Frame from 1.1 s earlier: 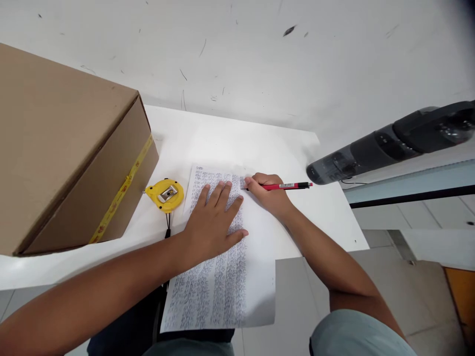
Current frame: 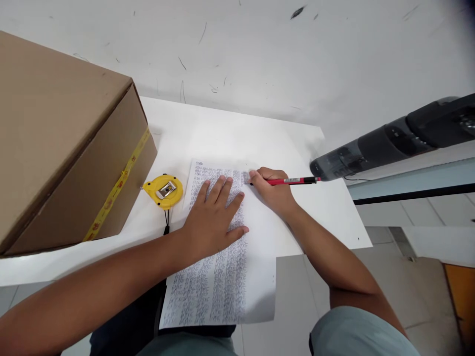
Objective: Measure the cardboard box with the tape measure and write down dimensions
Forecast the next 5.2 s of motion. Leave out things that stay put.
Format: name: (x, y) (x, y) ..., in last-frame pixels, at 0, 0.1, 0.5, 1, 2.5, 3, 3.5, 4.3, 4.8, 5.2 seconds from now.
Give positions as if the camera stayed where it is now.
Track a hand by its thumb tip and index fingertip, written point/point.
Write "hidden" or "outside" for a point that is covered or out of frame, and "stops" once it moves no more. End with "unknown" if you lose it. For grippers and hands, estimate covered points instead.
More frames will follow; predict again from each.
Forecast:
cardboard box with yellow tape: (68, 146) (68, 146) (68, 146) (68, 146) (68, 146) (68, 146) (68, 146) (39, 278) hidden hidden
yellow tape measure: (165, 191) (165, 191) (165, 191) (165, 191) (164, 186) (187, 294) (152, 337) hidden hidden (311, 261)
red and black pen: (284, 181) (284, 182) (285, 182) (285, 183) (224, 188) (228, 215) stops
right hand: (249, 173)/(257, 190) (249, 174)/(255, 190) (249, 173)/(258, 191) (249, 173)/(260, 191) (240, 175)/(240, 160) (226, 184)/(226, 171) outside/(128, 315) unknown

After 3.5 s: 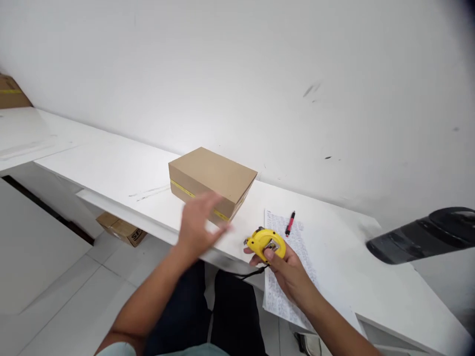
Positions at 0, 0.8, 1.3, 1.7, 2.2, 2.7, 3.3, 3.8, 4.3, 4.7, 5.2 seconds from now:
cardboard box with yellow tape: (212, 184) (226, 214) (232, 218) (232, 218) (232, 218) (232, 218) (232, 218) (234, 214) (234, 209) (229, 203) (238, 207)
yellow tape measure: (266, 244) (334, 244) (333, 294) (339, 232) (311, 231) (328, 240) (305, 297) (315, 265) (315, 265) (299, 204) (293, 240)
left hand: (227, 216)/(218, 193) (194, 224)/(179, 198) (238, 266)/(257, 271) (140, 200)/(148, 191) (178, 223)/(185, 202) (161, 224)/(167, 221) (291, 321)/(281, 321) (282, 257)/(275, 228) (261, 244)/(248, 226) (248, 241)/(252, 225) (200, 220)/(213, 208)
right hand: (262, 245)/(256, 235) (318, 248)/(322, 234) (333, 329)/(332, 286) (340, 240)/(342, 225) (310, 240)/(312, 220) (331, 250)/(328, 232) (314, 322)/(303, 275) (327, 276)/(310, 251) (338, 278)/(310, 252) (316, 201)/(294, 200) (302, 242)/(293, 234)

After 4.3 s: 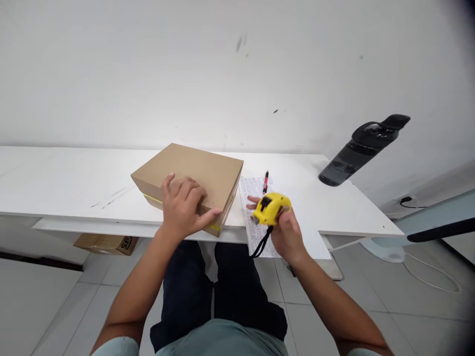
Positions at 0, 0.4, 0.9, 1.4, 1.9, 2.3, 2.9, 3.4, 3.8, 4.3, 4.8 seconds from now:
cardboard box with yellow tape: (191, 185) (191, 183) (197, 183) (193, 183) (193, 183) (193, 183) (193, 183) (193, 183) (193, 183) (195, 185) (209, 187)
yellow tape measure: (271, 209) (255, 164) (250, 196) (234, 214) (262, 178) (247, 181) (247, 180) (239, 235) (235, 235) (240, 181) (261, 205)
left hand: (222, 208)/(209, 196) (215, 210)/(214, 195) (165, 208)/(172, 191) (192, 227)/(195, 230) (124, 188)/(127, 181) (159, 196)/(160, 183) (159, 196)/(154, 191) (174, 257)/(166, 250) (197, 256)/(182, 241) (169, 215)/(170, 210) (205, 213)/(191, 189)
right hand: (284, 211)/(266, 200) (263, 156)/(250, 162) (254, 193)/(250, 190) (238, 224)/(236, 208) (260, 185)/(264, 167) (245, 187)/(251, 166) (245, 187)/(248, 171) (241, 252)/(243, 231) (238, 247)/(239, 227) (248, 181)/(241, 179) (269, 199)/(263, 202)

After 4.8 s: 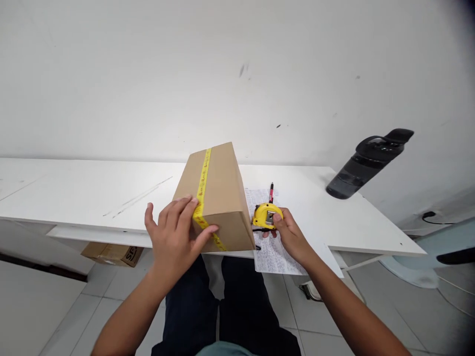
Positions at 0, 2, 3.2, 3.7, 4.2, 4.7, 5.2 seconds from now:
cardboard box with yellow tape: (215, 198) (230, 183) stops
yellow tape measure: (267, 217) (309, 231) (292, 178) (285, 183) (279, 178) (280, 178) (298, 184)
right hand: (275, 210)/(269, 213) (314, 240)/(311, 208) (294, 186)/(300, 164) (286, 188)/(290, 169) (281, 182)/(283, 166) (281, 184)/(285, 166) (298, 192)/(307, 171)

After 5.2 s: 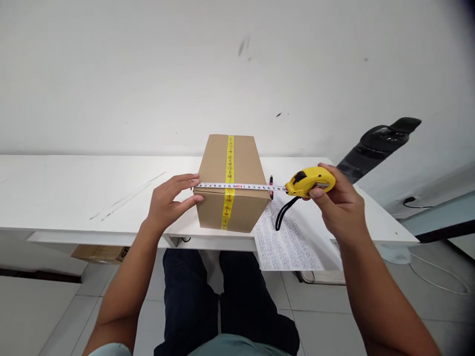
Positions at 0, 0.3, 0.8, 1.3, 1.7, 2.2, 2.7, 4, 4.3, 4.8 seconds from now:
cardboard box with yellow tape: (232, 183) (232, 183) (232, 183) (232, 183) (232, 183) (232, 183) (209, 167) (201, 169) stops
yellow tape measure: (310, 183) (310, 186) (310, 186) (323, 217) (268, 289) (295, 243) (247, 208) (233, 223) stops
red and black pen: (271, 188) (271, 188) (271, 188) (271, 188) (271, 188) (271, 188) (284, 174) (262, 178) stops
sheet of paper with handwriting: (289, 229) (289, 229) (289, 229) (289, 229) (289, 229) (289, 229) (260, 223) (245, 225) stops
left hand: (201, 197)/(198, 184) (199, 196)/(198, 184) (199, 195)/(197, 184) (199, 239)/(205, 238) (284, 331)/(264, 260) (317, 266)/(301, 236) (262, 217)/(253, 210) (247, 231)/(242, 222) stops
right hand: (306, 191)/(316, 167) (305, 195)/(317, 171) (305, 195)/(316, 172) (319, 227)/(322, 197) (279, 288)/(256, 269) (286, 178)/(276, 169) (272, 178)/(268, 178) (247, 187)/(246, 189) stops

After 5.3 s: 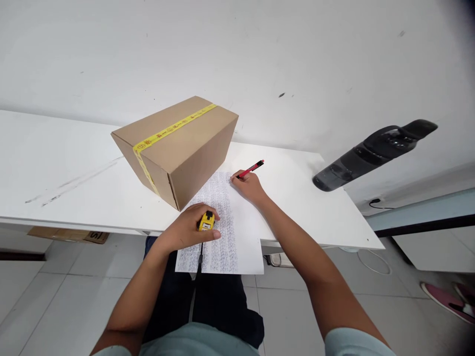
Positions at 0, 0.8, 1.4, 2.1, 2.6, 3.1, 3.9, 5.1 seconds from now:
yellow tape measure: (207, 222) (205, 219) (205, 222) (74, 292) outside (241, 266) (228, 331) (279, 173)
red and black pen: (249, 169) (251, 170) (248, 171) (278, 214) (280, 229) stops
sheet of paper with handwriting: (222, 223) (222, 223) (222, 223) (262, 237) (277, 266) stops
left hand: (220, 234)/(218, 220) (218, 229)/(217, 212) (217, 234)/(215, 217) (49, 322)/(75, 258) outside/(226, 333) (52, 162)/(108, 147) outside/(202, 350) (147, 215)/(161, 182)
right hand: (232, 179)/(231, 182) (233, 178)/(232, 181) (234, 177)/(232, 182) (277, 205)/(265, 194) outside/(190, 291) (237, 263)/(232, 253) outside/(211, 293) (272, 179)/(278, 150)

